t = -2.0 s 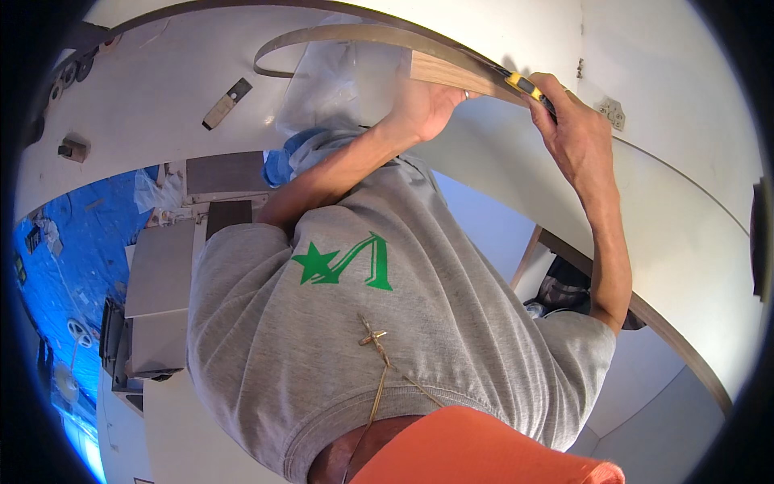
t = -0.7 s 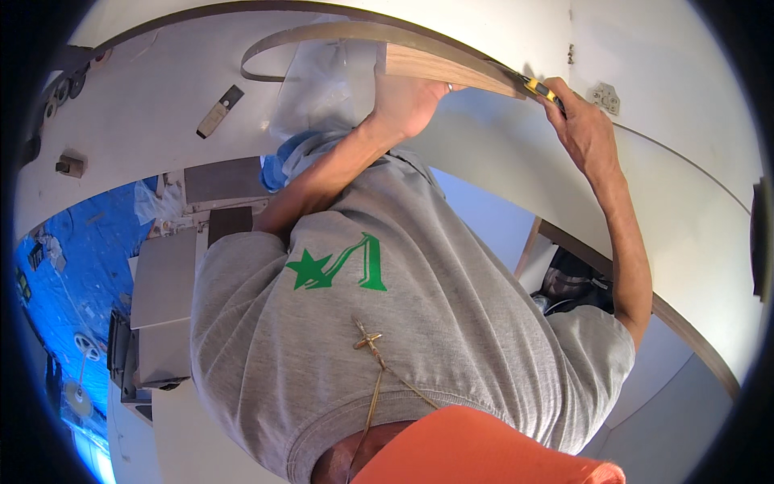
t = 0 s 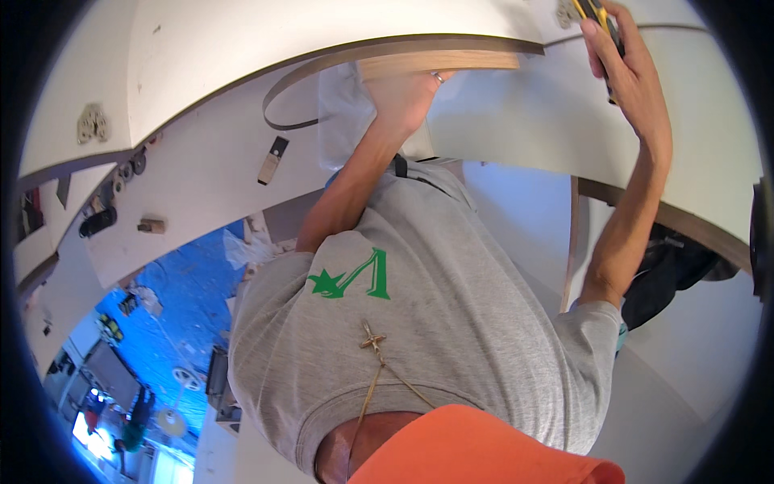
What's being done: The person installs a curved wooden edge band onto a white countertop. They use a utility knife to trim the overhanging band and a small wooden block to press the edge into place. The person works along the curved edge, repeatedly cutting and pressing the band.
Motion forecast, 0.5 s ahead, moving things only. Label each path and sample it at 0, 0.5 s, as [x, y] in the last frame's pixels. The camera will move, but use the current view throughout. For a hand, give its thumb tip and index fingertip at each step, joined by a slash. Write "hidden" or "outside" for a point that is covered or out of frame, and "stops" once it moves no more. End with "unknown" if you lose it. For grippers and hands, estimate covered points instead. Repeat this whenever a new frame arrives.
yellow and black utility knife: [597, 24] [568, 122]
small wooden block: [440, 62] [473, 55]
long wood-grain edge band strip: [345, 56] [362, 52]
left hand: [397, 46]/[422, 26] [417, 29]/[455, 16]
right hand: [587, 25]/[585, 12] [567, 129]/[563, 112]

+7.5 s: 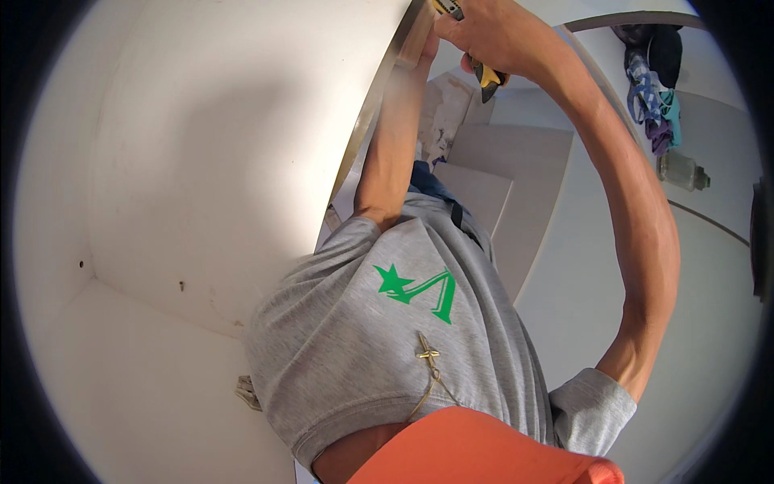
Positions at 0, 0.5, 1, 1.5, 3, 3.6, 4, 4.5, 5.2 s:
yellow and black utility knife: [460, 24] [456, 42] [513, 78] [491, 73] outside outside outside outside outside
small wooden block: hidden hidden [412, 13] [399, 19] [391, 34] [393, 15] [385, 5] [383, 2] outside
long wood-grain edge band strip: hidden hidden [337, 132] [325, 109] [320, 129] [298, 193] [318, 211] [322, 211] [313, 209]
right hand: [447, 18]/[460, 21] [438, 58]/[455, 26] [513, 85]/[499, 45] [492, 83]/[482, 53] outside outside outside outside outside

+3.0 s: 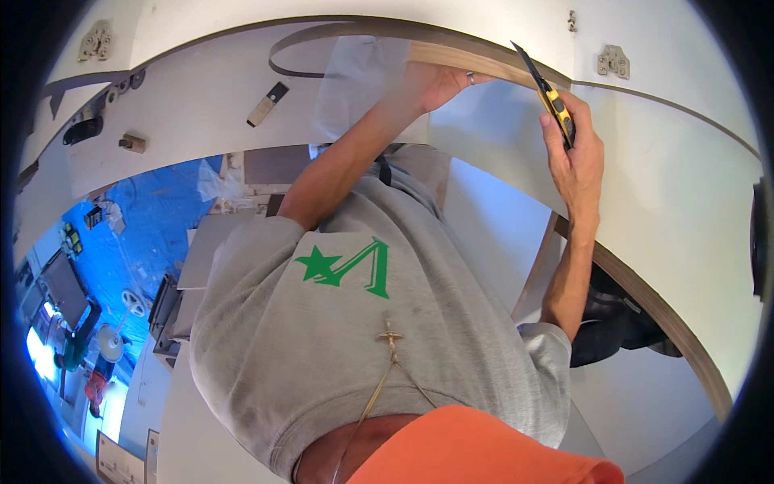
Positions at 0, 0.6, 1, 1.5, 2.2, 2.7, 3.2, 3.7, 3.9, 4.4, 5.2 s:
yellow and black utility knife: [553, 99] [545, 72] [541, 53] [542, 48] [559, 60] [564, 61] [570, 68] [579, 73] [581, 78] [531, 44] [558, 58]
small wooden block: [472, 62] [492, 59] [500, 51] [502, 49] [509, 51] [510, 54] [508, 50] [506, 52] [502, 51] [483, 45] [489, 48]
long wood-grain edge band strip: [357, 28] [288, 37] [273, 66] [273, 70] [274, 64] [274, 66] [273, 66] [274, 65] [272, 65] [268, 64] [275, 50]
left hand: [440, 22]/[482, 29] [458, 18]/[508, 32] [449, 13]/[507, 24] [449, 12]/[505, 22] [455, 15]/[508, 25] [453, 16]/[509, 24] [448, 15]/[506, 21] [454, 15]/[508, 21] [450, 15]/[499, 18] [421, 11]/[467, 2] [441, 16]/[476, 10]
right hand: [547, 115]/[556, 100] [541, 84]/[551, 72] [528, 63]/[544, 52] [534, 59]/[548, 46] [549, 68]/[560, 57] [554, 70]/[565, 59] [563, 76]/[573, 65] [576, 82]/[586, 72] [577, 87]/[588, 76] [521, 54]/[542, 47] [549, 65]/[563, 58]

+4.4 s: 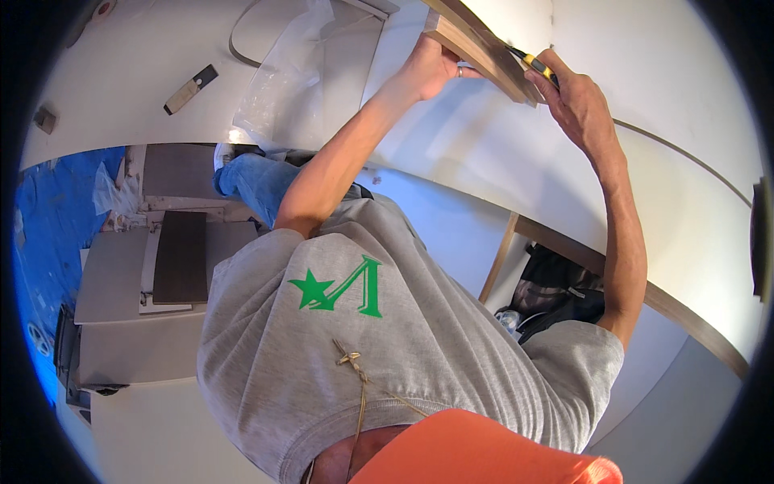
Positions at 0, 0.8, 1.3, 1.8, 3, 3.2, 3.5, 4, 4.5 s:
yellow and black utility knife: [537, 67] [544, 82] [540, 73] [521, 52] [525, 52] [513, 35] [509, 35] [522, 58] [537, 73]
small wooden block: [483, 57] [480, 61] [474, 57] [471, 51] [466, 49] [459, 44] stops
long wood-grain edge band strip: [239, 19] [252, 6] outside outside outside outside outside outside outside
left hand: [443, 9]/[474, 16] [449, 21]/[475, 26] [442, 14]/[471, 19] [436, 8]/[465, 13] [429, 6]/[462, 13] outside/[460, 8] outside/[461, 7] [424, 9]/[450, 9] [419, 2]/[451, 6]
right hand: [529, 72]/[542, 71] [537, 86]/[546, 83] [537, 83]/[547, 79] [517, 61]/[526, 57] [523, 65]/[534, 62] [506, 46]/[518, 44] [501, 44]/[513, 39] [515, 63]/[525, 58] [529, 78]/[541, 77]

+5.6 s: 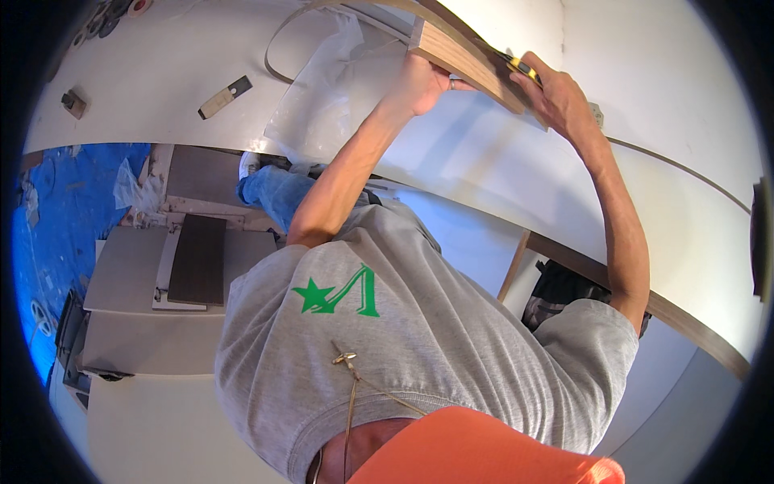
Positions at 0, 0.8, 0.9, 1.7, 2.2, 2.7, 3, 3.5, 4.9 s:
yellow and black utility knife: [521, 67] [548, 93] [546, 85] [510, 60] [534, 89] [563, 107] [504, 127] [396, 216] [428, 158]
small wooden block: [470, 64] [470, 65] [472, 65] [468, 63] [467, 62] [460, 70] [386, 103] [327, 124] [322, 114]
long wood-grain edge band strip: [327, 4] outside outside outside outside [374, 8] [281, 29] [281, 29] [357, 6]
left hand: [430, 24]/[467, 32] [428, 19]/[466, 28] [429, 20]/[469, 31] [434, 30]/[459, 30] [437, 31]/[460, 31] [419, 26]/[452, 32] [360, 80]/[382, 83] [302, 115]/[319, 115] [399, 13]/[393, 11]
right hand: [512, 75]/[522, 71] [542, 98]/[552, 95] [539, 92]/[550, 89] [505, 69]/[513, 63] [528, 96]/[538, 94] [560, 116]/[567, 111] [491, 141]/[497, 137] [389, 222]/[394, 225] [427, 175]/[420, 144]

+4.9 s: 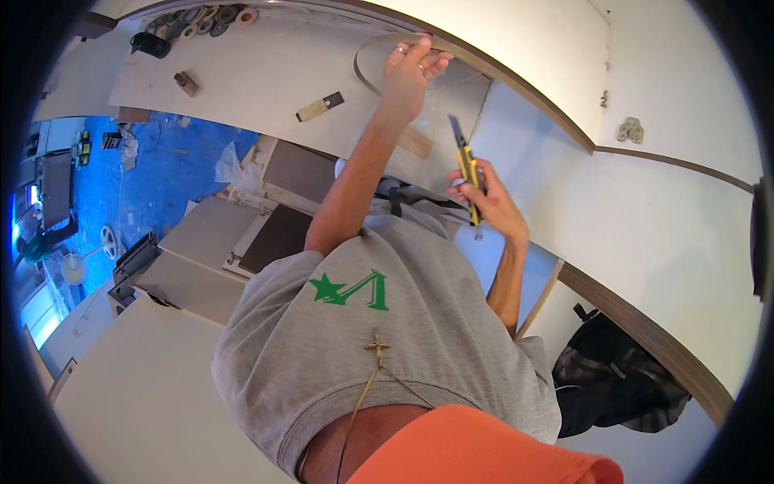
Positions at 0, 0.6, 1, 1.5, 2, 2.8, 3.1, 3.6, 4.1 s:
yellow and black utility knife: [468, 173] [517, 57] [511, 59] [511, 62] [533, 52] [443, 86] [445, 80] [460, 72] [443, 65]
long wood-grain edge band strip: [399, 38] [386, 30] [387, 28] [389, 28] [379, 23] [362, 33] [371, 32] [367, 30] outside
left hand: [424, 40]/[425, 40] [437, 44]/[430, 49] [438, 45]/[430, 50] [438, 45]/[431, 49] [438, 45]/[431, 46] [431, 51]/[428, 45] [437, 55]/[432, 45] [436, 61]/[433, 61] [285, 12]/[286, 8]
right hand: [463, 188]/[463, 160] [532, 80]/[528, 59] [527, 82]/[520, 55] [529, 84]/[521, 57] [542, 75]/[539, 55] [429, 92]/[451, 83] [427, 74]/[442, 70] [428, 64]/[443, 62] [427, 59]/[443, 60]

